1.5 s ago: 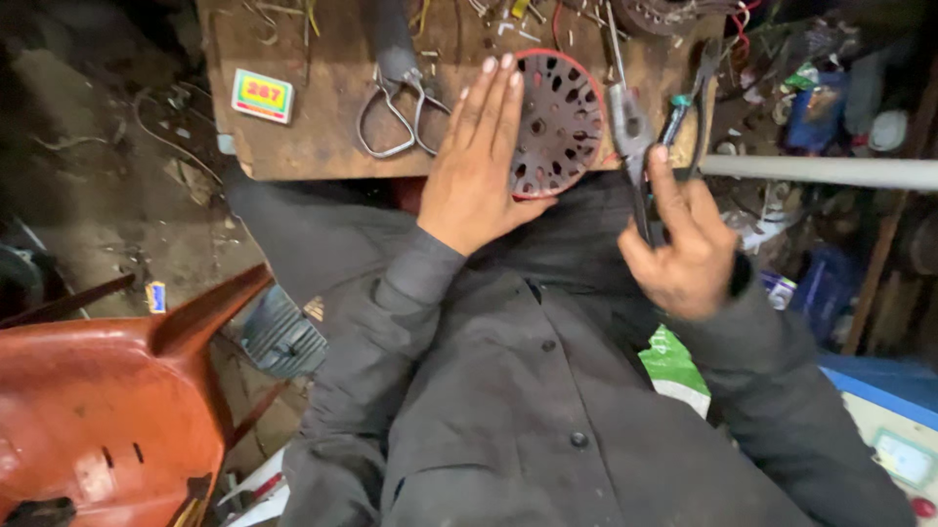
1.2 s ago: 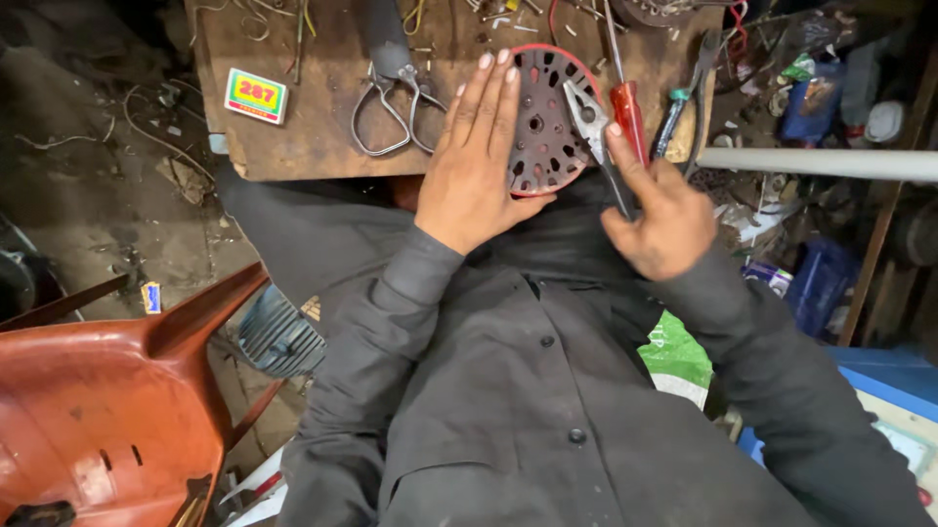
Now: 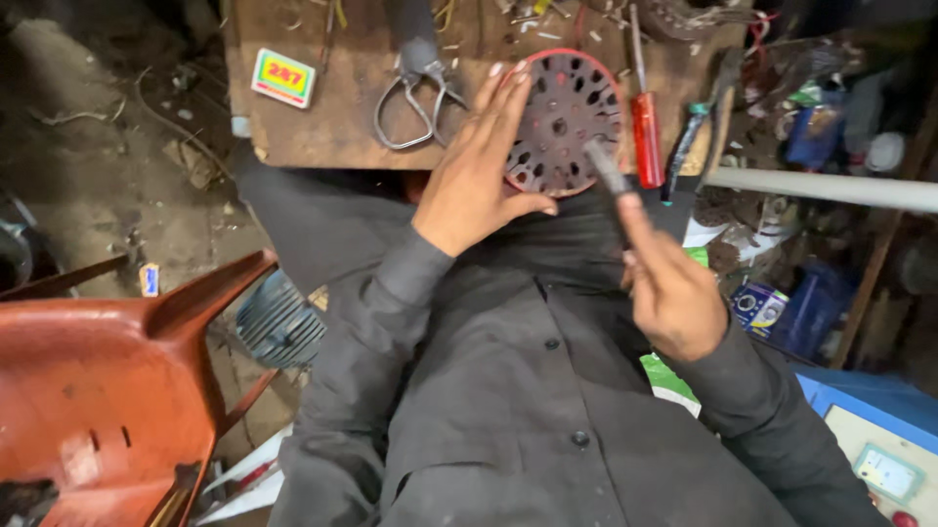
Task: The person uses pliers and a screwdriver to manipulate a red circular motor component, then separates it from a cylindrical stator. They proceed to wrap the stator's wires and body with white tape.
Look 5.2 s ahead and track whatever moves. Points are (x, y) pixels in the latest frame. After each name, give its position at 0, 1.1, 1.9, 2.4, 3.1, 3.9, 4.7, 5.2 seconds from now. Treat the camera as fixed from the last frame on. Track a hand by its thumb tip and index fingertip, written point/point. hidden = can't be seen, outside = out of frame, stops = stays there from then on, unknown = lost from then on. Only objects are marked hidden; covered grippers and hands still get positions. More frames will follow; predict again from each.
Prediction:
steel pliers with black handles: (621, 187) (613, 141) (557, 116) (543, 108) (578, 93) (623, 101) (649, 184) (645, 183)
left hand: (550, 214)/(523, 75) (559, 196)/(511, 72) (561, 201)/(476, 86) (559, 203)/(477, 89) (559, 202)/(477, 87) (557, 201)/(481, 86) (556, 197)/(486, 89) (562, 216)/(570, 174)
right hand: (642, 261)/(632, 200) (624, 210)/(629, 138) (596, 177)/(567, 105) (584, 167)/(553, 91) (604, 152)/(594, 70) (640, 165)/(638, 87) (646, 228)/(665, 165) (645, 225)/(665, 172)

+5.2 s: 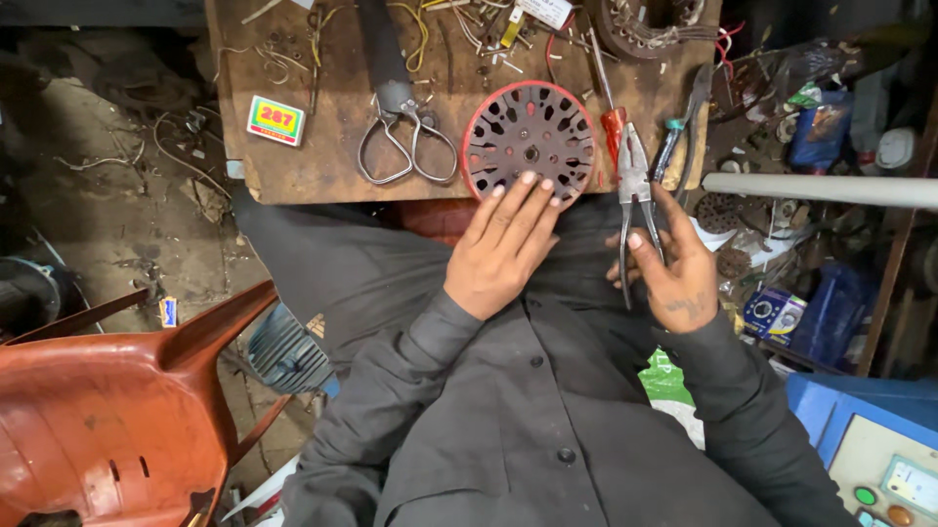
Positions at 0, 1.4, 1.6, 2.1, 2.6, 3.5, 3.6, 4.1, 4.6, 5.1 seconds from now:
steel pliers with black handles: (635, 199) (610, 151) (635, 161) (650, 146) (665, 131) (648, 139) (644, 133) (636, 138) (655, 147) (668, 152)
left hand: (550, 236)/(553, 197) (539, 238)/(559, 202) (567, 248)/(563, 204) (594, 159)/(550, 63) (596, 161)/(550, 62) (594, 160)/(547, 62) (599, 159)/(543, 59) (596, 164)/(531, 60) (592, 160)/(543, 63) (583, 95)/(554, 84)
right hand: (636, 240)/(654, 187) (625, 230)/(621, 154) (641, 227)/(671, 184) (696, 205)/(662, 167) (739, 173)/(727, 156) (692, 205)/(671, 151) (692, 190)/(672, 144) (682, 196)/(668, 160) (677, 199)/(673, 158) (682, 209)/(685, 169)

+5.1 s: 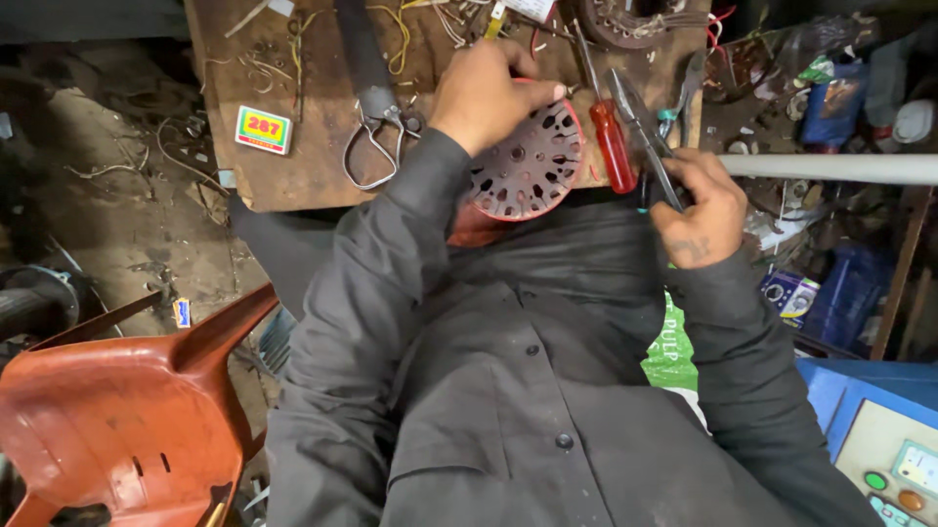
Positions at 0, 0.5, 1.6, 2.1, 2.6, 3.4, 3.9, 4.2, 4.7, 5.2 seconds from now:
steel pliers with black handles: (648, 142) (628, 132) (641, 137) (640, 133) (630, 146) (628, 150) (630, 146) (660, 154) (656, 153) (627, 175)
left hand: (556, 89)/(528, 79) (558, 94)/(524, 87) (586, 155)/(505, 55) (585, 154)/(505, 54) (585, 156)/(506, 54) (584, 155)/(506, 56) (583, 156)/(505, 56) (580, 151)/(536, 66) (568, 154)/(536, 77) (555, 142)/(539, 106)
right hand: (664, 199)/(666, 159) (650, 201)/(652, 158) (700, 187)/(685, 173) (715, 185)/(663, 160) (687, 197)/(669, 180) (688, 204)/(657, 184) (693, 207)/(657, 198) (716, 218)/(682, 181) (666, 227)/(639, 182) (656, 231)/(628, 204)

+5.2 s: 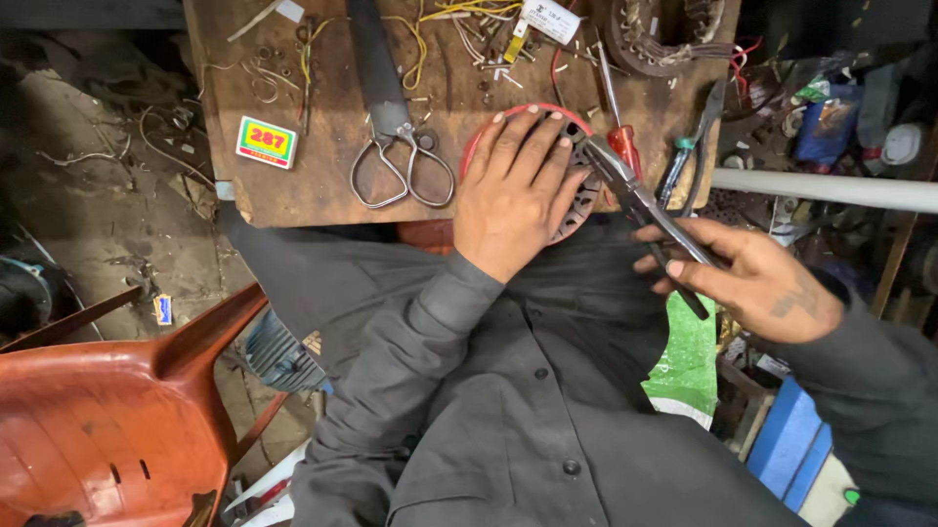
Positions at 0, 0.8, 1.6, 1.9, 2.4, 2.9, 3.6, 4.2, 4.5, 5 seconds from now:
steel pliers with black handles: (645, 209) (638, 196) (661, 178) (658, 224) (640, 211) (671, 151) (660, 142) stops
small metal screw: hidden hidden hidden hidden hidden hidden hidden hidden (546, 297) (566, 184)
left hand: (577, 175)/(562, 137) (578, 177)/(565, 129) (589, 192)/(569, 136) (586, 230)/(571, 125) (583, 230)/(555, 103) (534, 223)/(470, 133) (478, 101)/(479, 79) (520, 180)/(527, 160) (542, 288)/(541, 239) (513, 186)/(501, 159)
right hand: (672, 269)/(643, 238) (674, 263)/(652, 239) (693, 250)/(666, 210) (676, 282)/(673, 241) (655, 270)/(652, 225) (685, 211)/(693, 180) (662, 212)/(677, 163) (658, 225)/(667, 208) (561, 308)/(561, 289) (575, 192)/(579, 176)

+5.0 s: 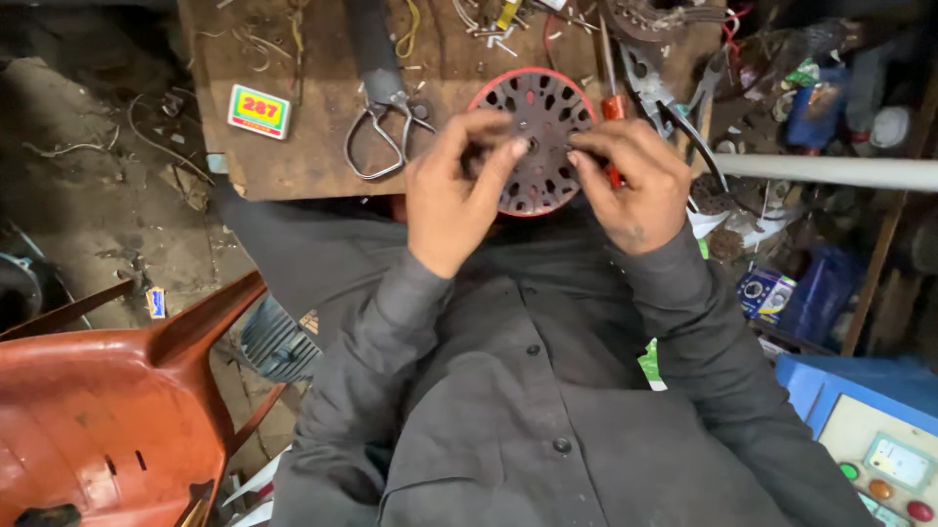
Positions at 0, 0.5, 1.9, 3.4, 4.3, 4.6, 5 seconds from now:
red-handled screwdriver: (613, 101) (613, 101) (613, 101) (622, 109) (665, 208) (655, 216) (654, 136)
left hand: (517, 147)/(505, 121) (506, 125)/(497, 79) (507, 125)/(498, 80) (553, 161)/(546, 149) (562, 167)/(535, 109) (559, 168)/(534, 112) (566, 171)/(531, 107)
right hand: (577, 155)/(582, 137) (562, 159)/(562, 143) (561, 159)/(571, 148) (631, 179)/(660, 167) (706, 260)/(794, 232) (698, 255)/(759, 248) (651, 143)/(782, 61)

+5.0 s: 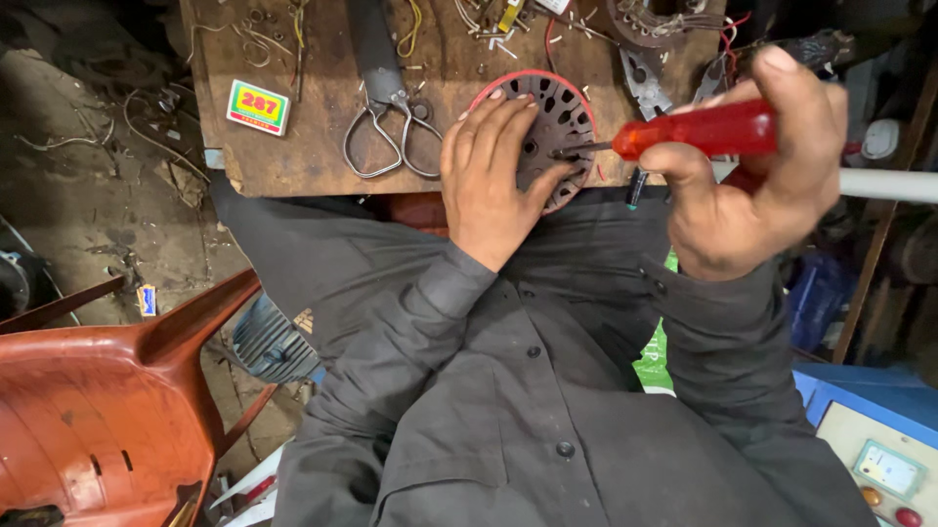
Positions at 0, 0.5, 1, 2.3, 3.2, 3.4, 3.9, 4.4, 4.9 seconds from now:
red-handled screwdriver: (652, 138) (655, 148) (649, 147) (678, 135) (636, 161) (626, 161) (667, 173) (731, 225) (721, 217)
red circular slotted motor component: (531, 145) (529, 151) (533, 151) (535, 150) (534, 151) (534, 150) (545, 157) (534, 158) (539, 151)
left hand: (564, 174)/(531, 108) (563, 198)/(508, 93) (564, 196)/(509, 95) (563, 194)/(511, 97) (564, 193)/(513, 97) (564, 189)/(513, 94) (565, 218)/(502, 119) (544, 243)/(529, 169) (558, 240)/(542, 155)
right hand: (649, 144)/(778, 64) (643, 170)/(746, 87) (682, 160)/(758, 86) (704, 133)/(802, 58) (641, 160)/(697, 114) (645, 154)/(687, 122) (676, 175)/(769, 142) (762, 242)/(860, 233) (748, 236)/(839, 226)

